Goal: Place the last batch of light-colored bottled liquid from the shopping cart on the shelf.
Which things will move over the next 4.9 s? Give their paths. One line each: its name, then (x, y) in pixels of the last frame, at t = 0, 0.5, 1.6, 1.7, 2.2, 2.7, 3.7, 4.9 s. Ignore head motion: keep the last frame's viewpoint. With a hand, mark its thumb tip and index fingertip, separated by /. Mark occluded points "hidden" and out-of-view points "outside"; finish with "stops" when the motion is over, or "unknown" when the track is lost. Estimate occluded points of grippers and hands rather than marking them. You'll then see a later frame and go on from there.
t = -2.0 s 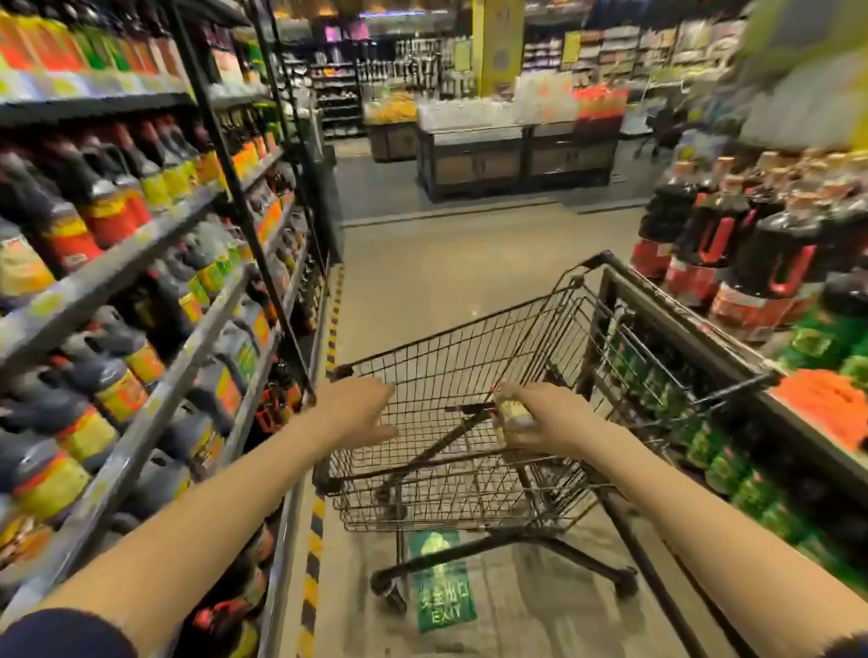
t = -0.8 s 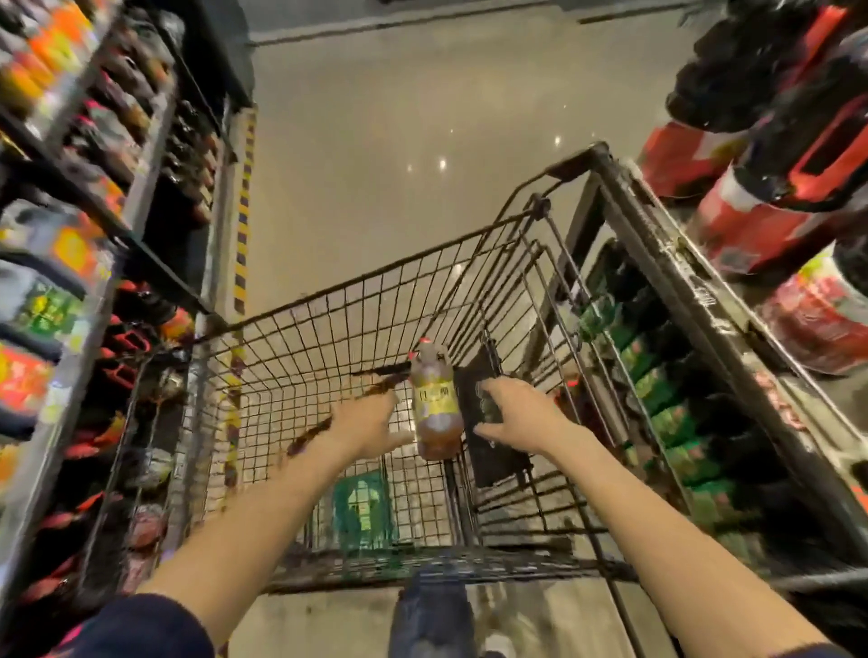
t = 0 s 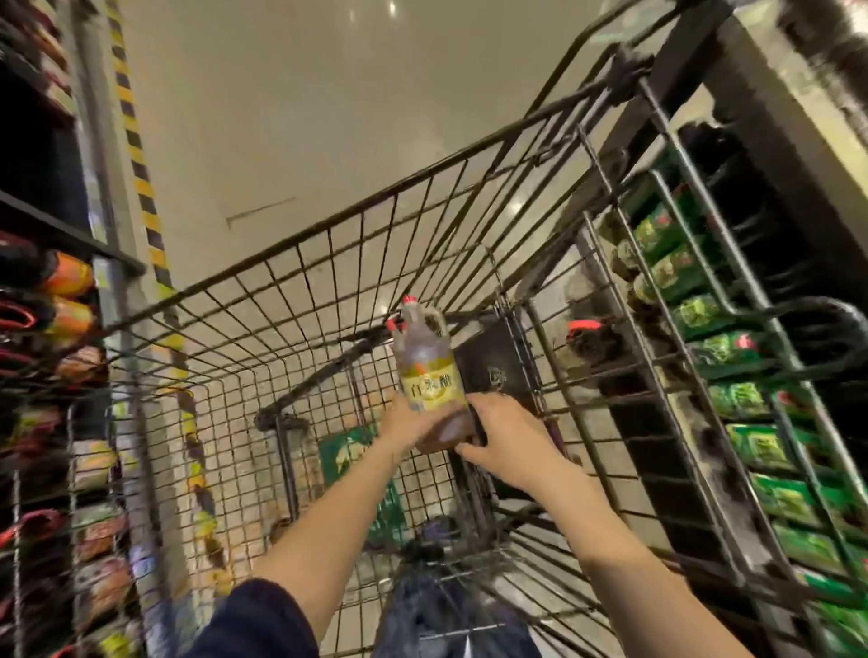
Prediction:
white rice vinegar jug with yellow label and red cap: (430, 380) (426, 377) (288, 468) (287, 469) (262, 484) (167, 562) hidden hidden
white rice vinegar jug with yellow label and red cap: hidden hidden (419, 394) (418, 393) (400, 408) (349, 442) hidden hidden
left hand: (464, 410)/(436, 407) (459, 403)/(430, 397) (306, 494)/(293, 486) (303, 494)/(290, 487) (284, 515)/(276, 501) (210, 642)/(192, 596) unknown
right hand: (453, 441)/(460, 408) (453, 438)/(460, 400) (396, 429)/(442, 402) (395, 430)/(439, 403) (376, 446)/(410, 428) (332, 521)/(361, 463) unknown

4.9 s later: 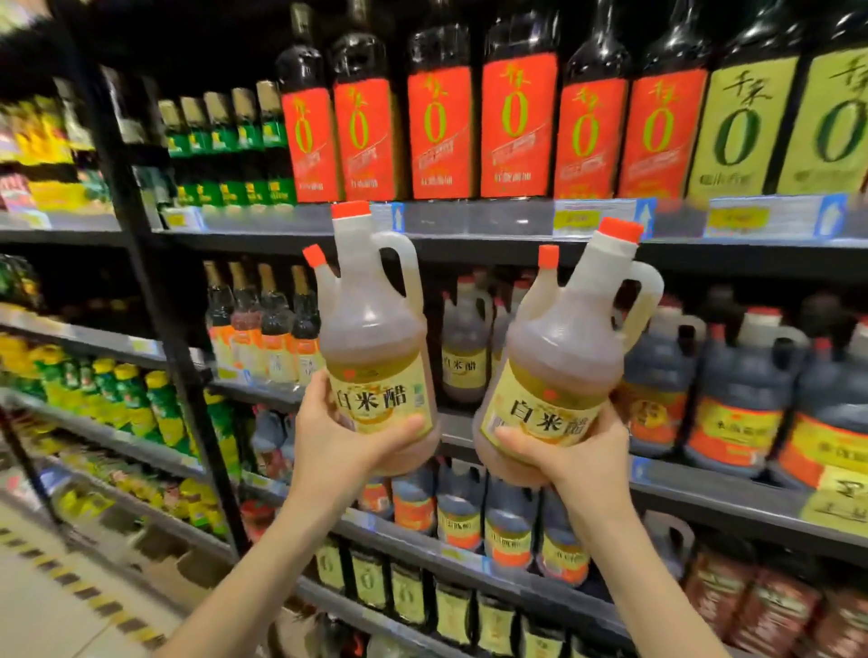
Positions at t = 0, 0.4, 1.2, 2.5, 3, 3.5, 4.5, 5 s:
white rice vinegar jug with yellow label and red cap: (376, 353) (377, 326) (394, 328) (404, 339) (418, 326) (425, 322) (372, 277) (372, 277)
white rice vinegar jug with yellow label and red cap: (556, 366) (518, 340) (485, 348) (472, 355) (480, 357) (480, 357) (411, 341) (412, 350)
left hand: (424, 426)/(374, 368) (426, 386)/(361, 336) (419, 379)/(387, 327) (422, 378)/(393, 348) (436, 357)/(410, 337) (442, 354)/(419, 333) (417, 378)/(403, 332) (421, 377)/(410, 353)
right hand: (491, 435)/(541, 380) (469, 396)/(507, 358) (431, 381)/(487, 361) (425, 390)/(469, 369) (426, 392)/(472, 371) (430, 396)/(472, 373) (391, 383)/(418, 351) (389, 382)/(410, 361)

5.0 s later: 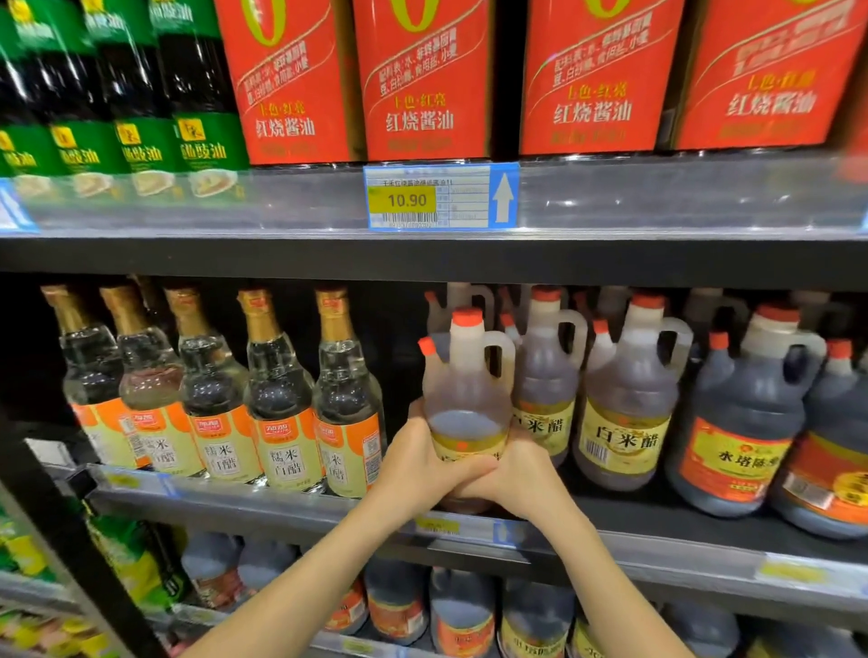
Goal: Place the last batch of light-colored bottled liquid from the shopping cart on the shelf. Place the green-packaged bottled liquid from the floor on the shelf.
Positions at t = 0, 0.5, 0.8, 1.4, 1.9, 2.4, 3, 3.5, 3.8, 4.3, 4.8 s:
white rice vinegar jug with yellow label and red cap: (467, 411) (468, 414) (468, 412) (456, 389) (458, 379) (461, 374) (467, 382) (467, 382) (467, 382) hidden hidden
left hand: (501, 463)/(450, 409) (471, 487)/(423, 382) (470, 483)/(429, 392) (447, 445)/(418, 366) (458, 433)/(425, 356) (464, 439)/(428, 352) (456, 572)/(430, 483) outside unknown
right hand: (437, 472)/(452, 422) (470, 484)/(495, 431) (470, 477)/(496, 427) (464, 439)/(489, 405) (491, 421)/(498, 399) (464, 436)/(486, 410) (561, 545)/(545, 473) outside outside unknown

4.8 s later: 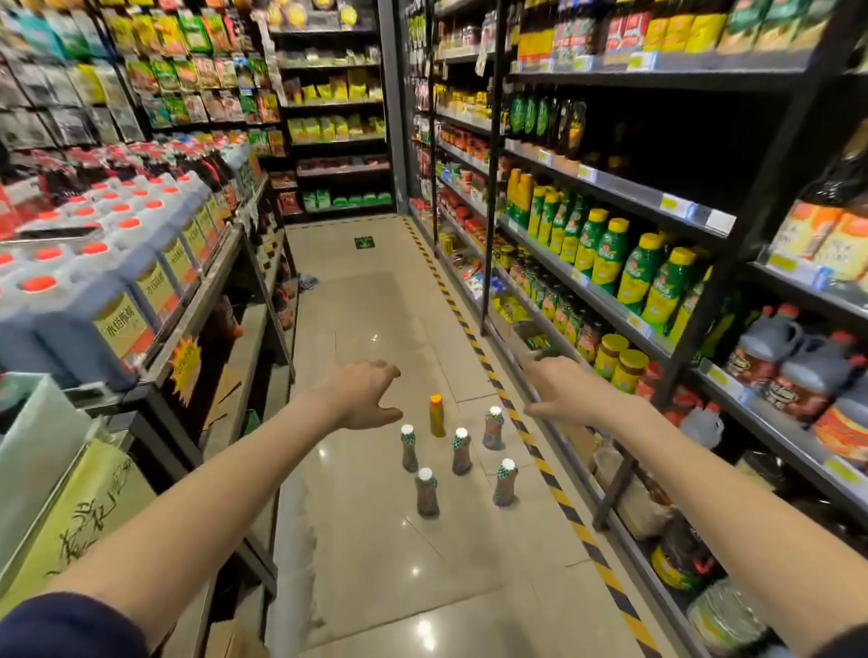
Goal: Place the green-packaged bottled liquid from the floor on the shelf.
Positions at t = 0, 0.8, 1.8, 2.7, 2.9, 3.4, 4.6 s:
green checkered oyster sauce bottle with white cap: (426, 493) (426, 493) (426, 493) (426, 493) (428, 493) (432, 470) (441, 446)
left hand: (407, 406)/(400, 363) (428, 370)/(421, 349) (414, 391)/(417, 379) (426, 484)/(428, 467) (424, 491)/(427, 479) (433, 465)/(430, 459) (438, 432)/(434, 428)
right hand: (518, 408)/(527, 380) (510, 364)/(507, 343) (482, 373)/(484, 361) (497, 446)/(502, 434) (494, 454)/(500, 441) (503, 467)/(507, 451) (497, 467)/(508, 466)

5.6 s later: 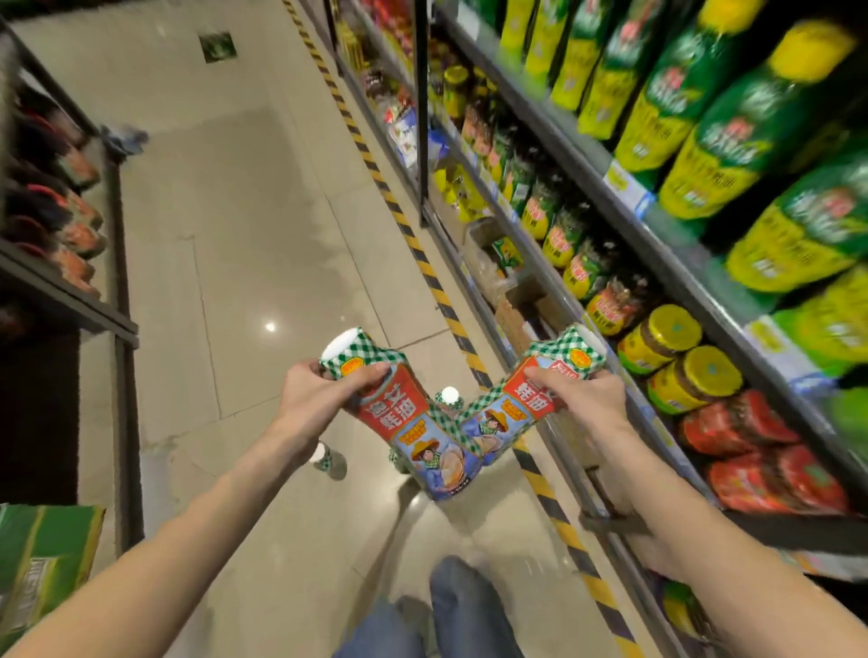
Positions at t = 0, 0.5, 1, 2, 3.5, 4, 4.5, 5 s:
green checkered oyster sauce bottle with white cap: (404, 418) (525, 245) outside outside outside outside outside hidden
green checkered oyster sauce bottle with white cap: (529, 395) (741, 144) hidden hidden hidden hidden hidden hidden
left hand: (383, 368)/(370, 371) (528, 93)/(447, 144) outside unknown
right hand: (526, 370)/(553, 370) (741, 88)/(766, 97) unknown

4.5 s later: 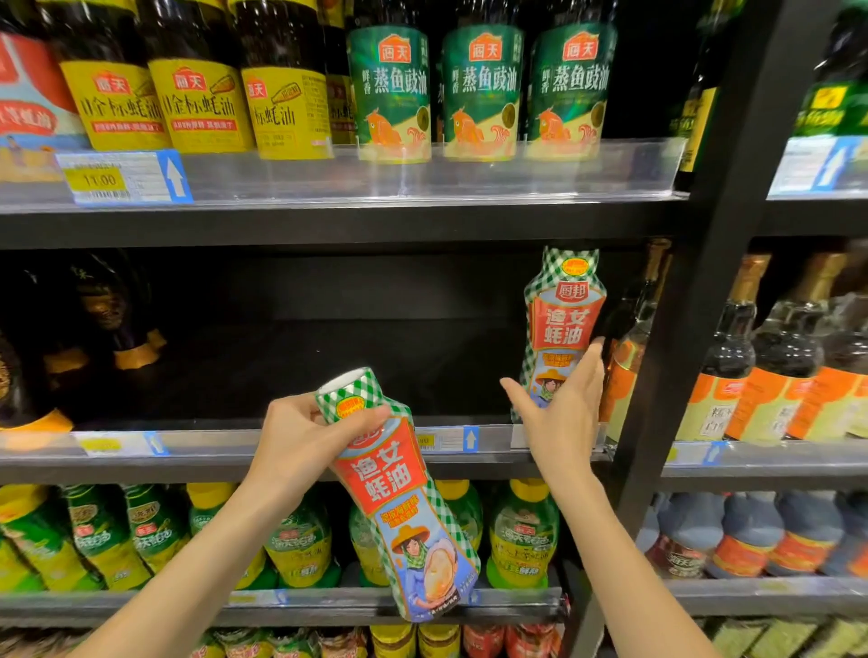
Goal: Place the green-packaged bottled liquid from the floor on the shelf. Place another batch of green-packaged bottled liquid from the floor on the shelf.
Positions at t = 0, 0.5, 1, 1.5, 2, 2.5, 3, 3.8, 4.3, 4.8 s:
green checkered oyster sauce bottle with white cap: (401, 497) (414, 445) (453, 320) (462, 338) (477, 336) stops
left hand: (387, 405)/(369, 414) (420, 371)/(400, 369) (498, 295)/(467, 225) (492, 317)/(474, 287) (502, 287)/(482, 287) (472, 393)/(467, 371) (466, 391)/(466, 373) (407, 436)/(395, 384) (329, 552)/(311, 487) outside
right hand: (505, 377)/(598, 336) (385, 543)/(456, 444) (429, 389)/(501, 338) (434, 402)/(490, 358) (440, 393)/(498, 377) (456, 391)/(501, 363) (454, 384)/(503, 357) (469, 413)/(500, 368) (494, 488)/(487, 436) outside/(419, 637)

